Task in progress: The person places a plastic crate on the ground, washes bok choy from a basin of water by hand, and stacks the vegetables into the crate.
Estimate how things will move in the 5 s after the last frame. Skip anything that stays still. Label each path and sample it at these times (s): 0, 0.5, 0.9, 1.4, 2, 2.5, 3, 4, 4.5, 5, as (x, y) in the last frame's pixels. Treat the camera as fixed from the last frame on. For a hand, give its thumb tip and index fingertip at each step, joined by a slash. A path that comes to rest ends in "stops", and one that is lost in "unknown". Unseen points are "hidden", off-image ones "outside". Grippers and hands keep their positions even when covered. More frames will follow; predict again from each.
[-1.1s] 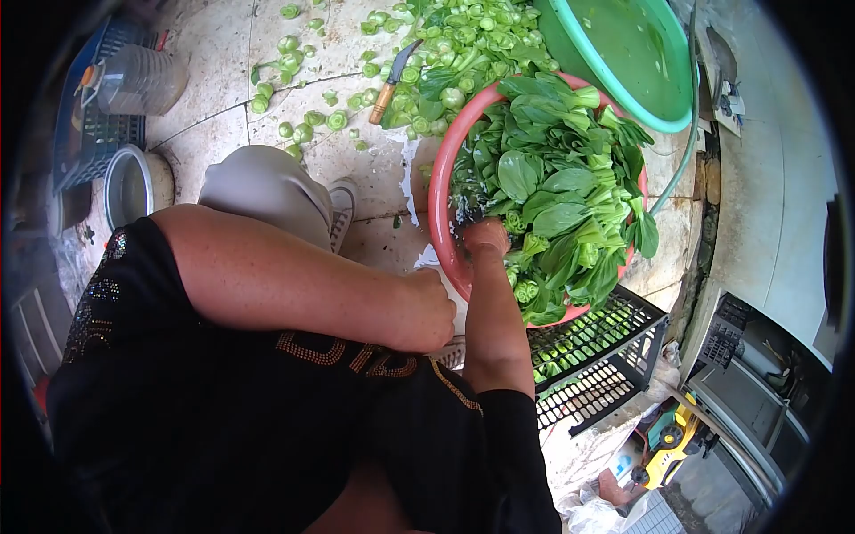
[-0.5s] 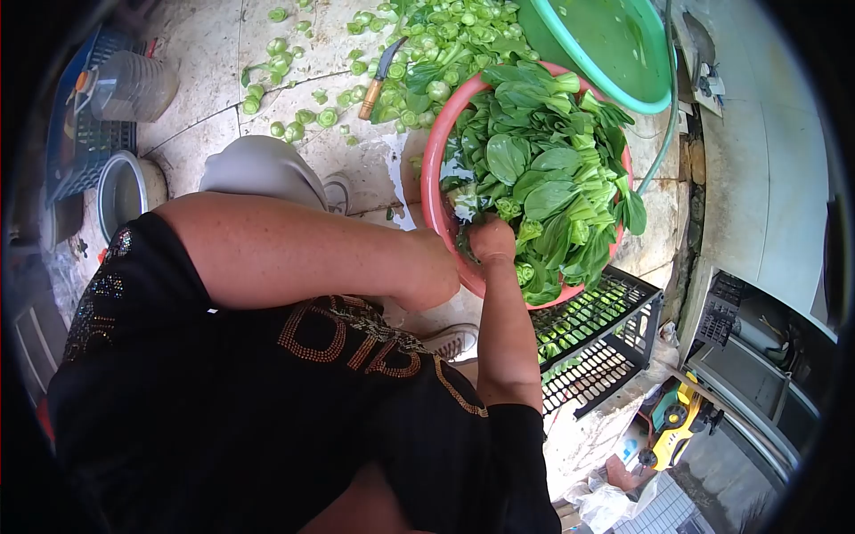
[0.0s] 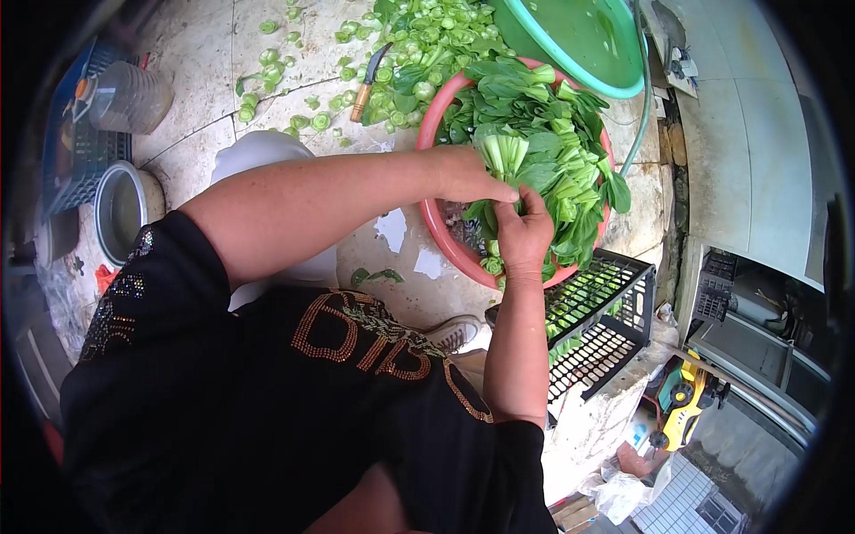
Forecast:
bunch of bok choy: (505, 163) (495, 38) (501, 52) (503, 60) (514, 75) (516, 81) (501, 143) (501, 150) (501, 153) (519, 141)
left hand: (507, 203)/(472, 185) (523, 53)/(513, 43) (524, 69)/(526, 53) (531, 76)/(528, 72) (534, 99)/(532, 90) (522, 105)/(515, 84) (482, 177)/(482, 130) unknown
right hand: (498, 198)/(512, 186) (465, 195)/(466, 189) (439, 169)/(441, 170) (477, 208)/(498, 205) (454, 207)/(466, 195) (455, 206)/(469, 206) (504, 162)/(497, 162) (455, 199)/(471, 200) (497, 184)/(505, 187) (520, 181)/(519, 169)

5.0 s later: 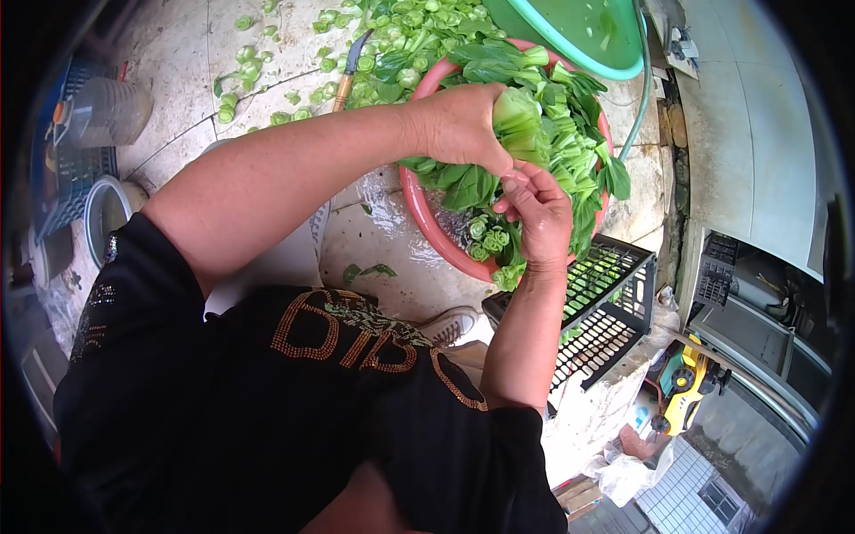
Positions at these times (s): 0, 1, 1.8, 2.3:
bunch of bok choy: (508, 136) (496, 122) (542, 161) (571, 178)
left hand: (504, 169)/(517, 125) (482, 154)/(489, 103) (527, 199)/(559, 150) (545, 224)/(565, 127)
right hand: (509, 179)/(509, 165) (470, 200)/(484, 180) (560, 180)/(583, 169) (551, 198)/(601, 174)

